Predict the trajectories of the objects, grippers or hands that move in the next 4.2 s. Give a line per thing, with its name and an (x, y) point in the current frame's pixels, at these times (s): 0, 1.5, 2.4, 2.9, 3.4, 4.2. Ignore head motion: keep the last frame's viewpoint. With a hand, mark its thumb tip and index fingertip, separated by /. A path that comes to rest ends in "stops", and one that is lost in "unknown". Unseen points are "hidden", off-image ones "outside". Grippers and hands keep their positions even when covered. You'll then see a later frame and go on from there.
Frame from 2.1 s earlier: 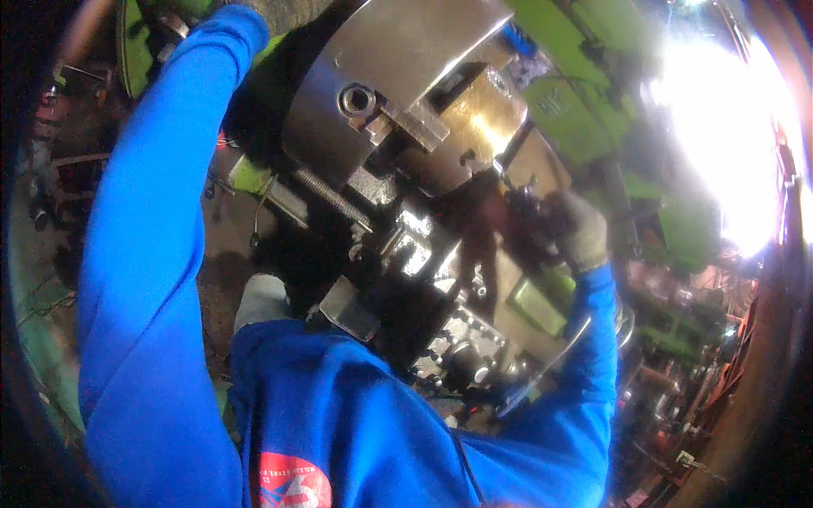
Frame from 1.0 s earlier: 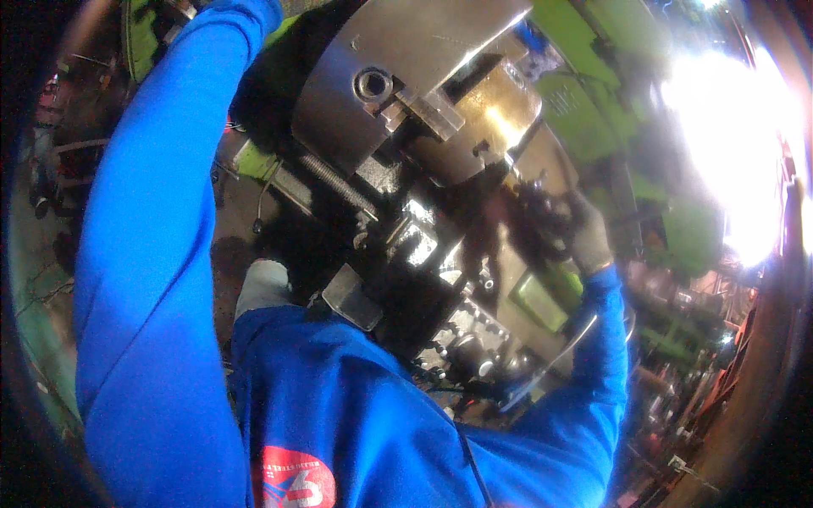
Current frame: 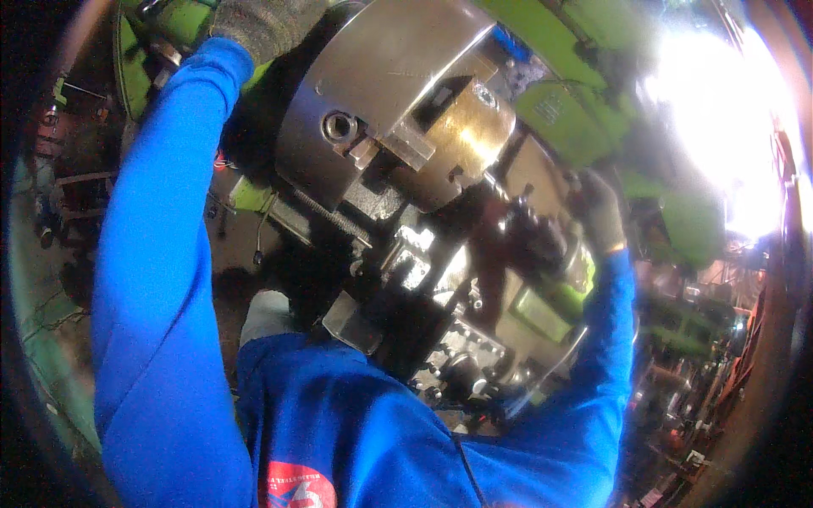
left hand: (306, 0)/(295, 1) (304, 0)/outside (308, 0)/outside (308, 2)/(295, 0) (310, 8)/outside (327, 9)/outside
right hand: (573, 183)/(574, 173) (536, 180)/(524, 174) (541, 172)/(548, 168) (600, 169)/(594, 164) (596, 334)/(607, 319) (526, 462)/(543, 454)

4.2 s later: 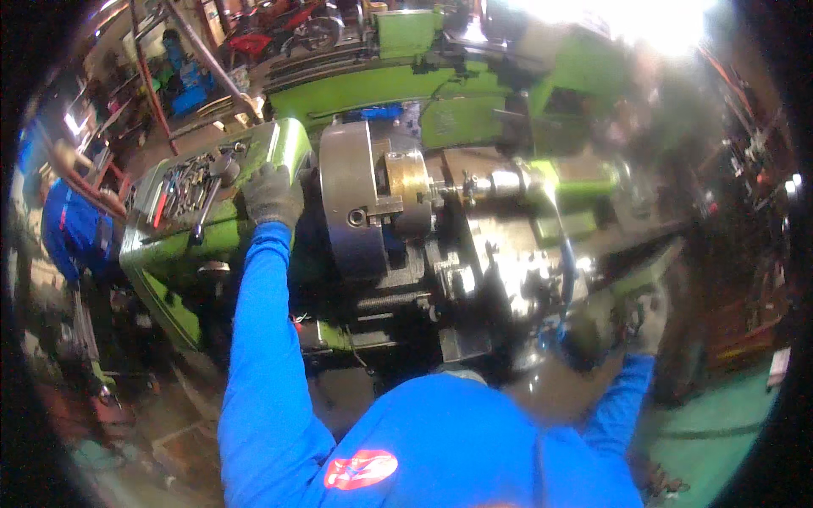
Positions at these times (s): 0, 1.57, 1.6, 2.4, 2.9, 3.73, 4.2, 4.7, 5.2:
silver spanner: (639, 317) (453, 239) (453, 240) (445, 250) (441, 253) (469, 251) stops
left hand: (292, 183)/(283, 177) (246, 202)/(246, 191) (246, 203)/(246, 192) (263, 196)/(266, 183) (267, 190)/(267, 178) (272, 189)/(268, 181) (267, 192)/(262, 183) (267, 193)/(268, 181) (279, 188)/(276, 179)
right hand: (644, 295)/(650, 280) (455, 233)/(449, 230) (454, 235)/(449, 232) (444, 230)/(442, 225) (450, 233)/(450, 233) (449, 215)/(445, 218) (454, 219)/(449, 221) (455, 219)/(450, 220) (460, 221)/(457, 221)

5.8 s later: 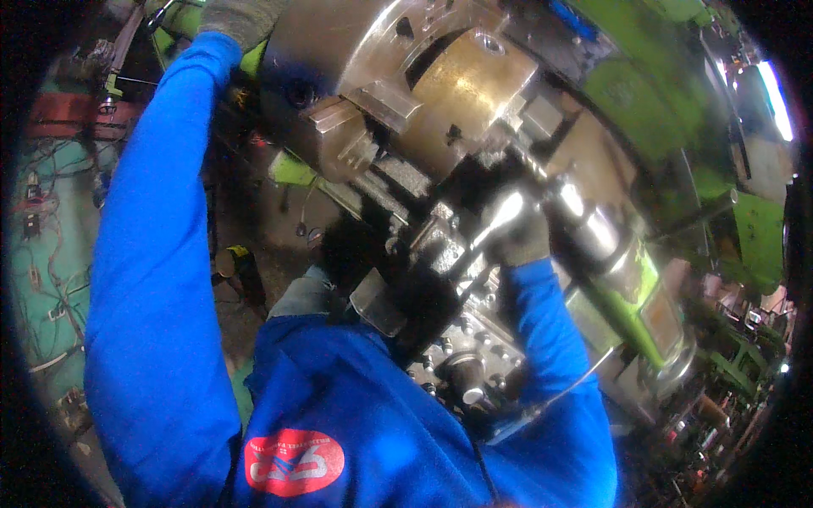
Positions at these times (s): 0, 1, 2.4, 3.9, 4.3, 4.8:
silver spanner: (498, 220) (515, 209) (517, 208) (525, 251) (527, 245) (538, 235)
right hand: (517, 198)/(504, 201) (502, 198)/(490, 225) (491, 207)/(479, 220) (531, 289)/(530, 266) (543, 282)/(535, 255) (548, 271)/(543, 256)

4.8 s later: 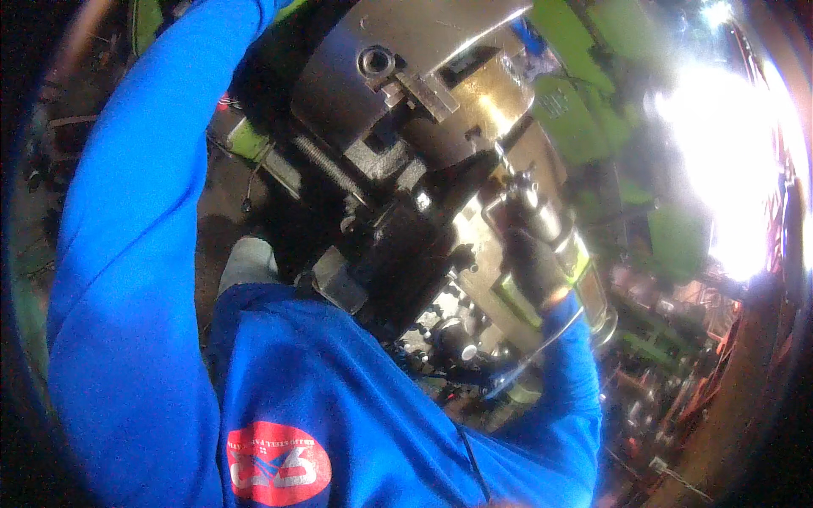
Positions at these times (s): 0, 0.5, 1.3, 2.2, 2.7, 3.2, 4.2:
metal tap wrench with tap: (520, 185) (519, 186) (519, 184) (519, 184) (519, 184) (519, 184) (497, 169)
silver spanner: (498, 218) (500, 208) (493, 223) (492, 221) (490, 213) stops
left hand: outside outside outside outside outside outside (468, 193)/(469, 196)
right hand: (507, 248)/(501, 236) (512, 253)/(507, 234) (503, 256)/(502, 238) (499, 241)/(503, 236) (486, 231)/(490, 222) (479, 227)/(486, 230) (479, 229)/(482, 232)

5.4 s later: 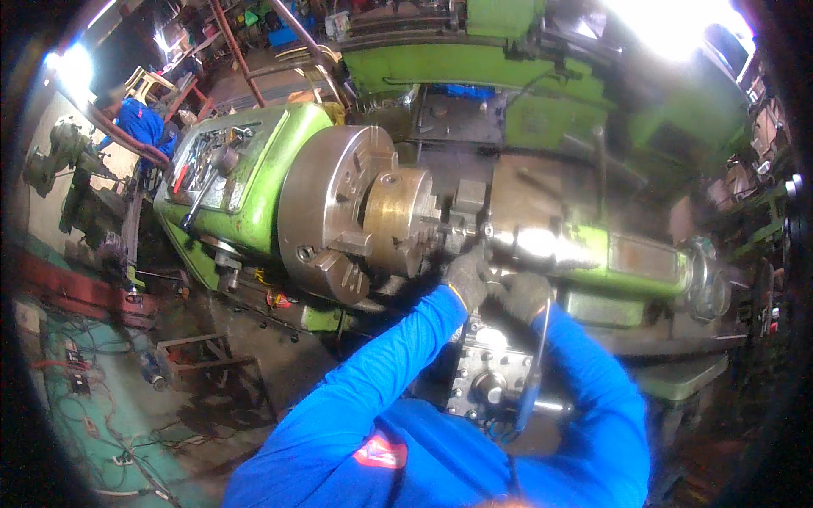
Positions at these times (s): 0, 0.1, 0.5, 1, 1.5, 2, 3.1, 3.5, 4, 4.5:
silver spanner: (499, 273) (499, 274) (502, 276) (497, 278) (517, 238) hidden hidden hidden (509, 210) (493, 226)
left hand: (490, 252)/(494, 250) (485, 248)/(492, 249) (492, 245)/(498, 252) (462, 267)/(464, 264) (364, 175)/(344, 153) (353, 167)/(332, 146) stops
right hand: (490, 285)/(500, 285) (491, 285)/(501, 286) (492, 289)/(503, 290) (495, 302)/(489, 292) (520, 243)/(522, 233) (501, 232)/(502, 228) (541, 250)/(548, 239) (503, 249)/(499, 241) (502, 236)/(504, 224) (500, 250)/(494, 223)

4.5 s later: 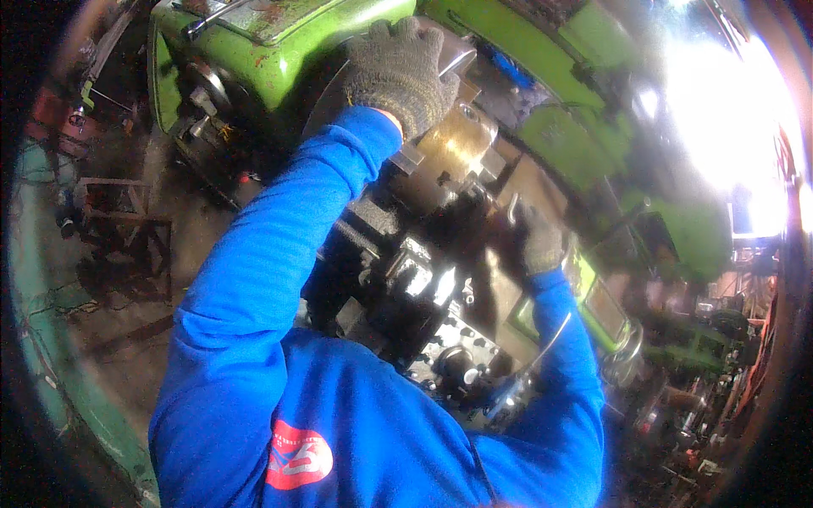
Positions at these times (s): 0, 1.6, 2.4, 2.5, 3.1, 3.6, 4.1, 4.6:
silver spanner: (514, 210) (530, 196) (533, 201) (532, 199) (537, 191) (569, 199) (565, 383) (485, 475)
right hand: (509, 234)/(516, 207) (526, 196)/(513, 189) (534, 192)/(542, 173) (534, 192)/(542, 174) (538, 190)/(538, 182) (569, 216)/(571, 203) (557, 388)/(553, 383) (477, 479)/(470, 478)

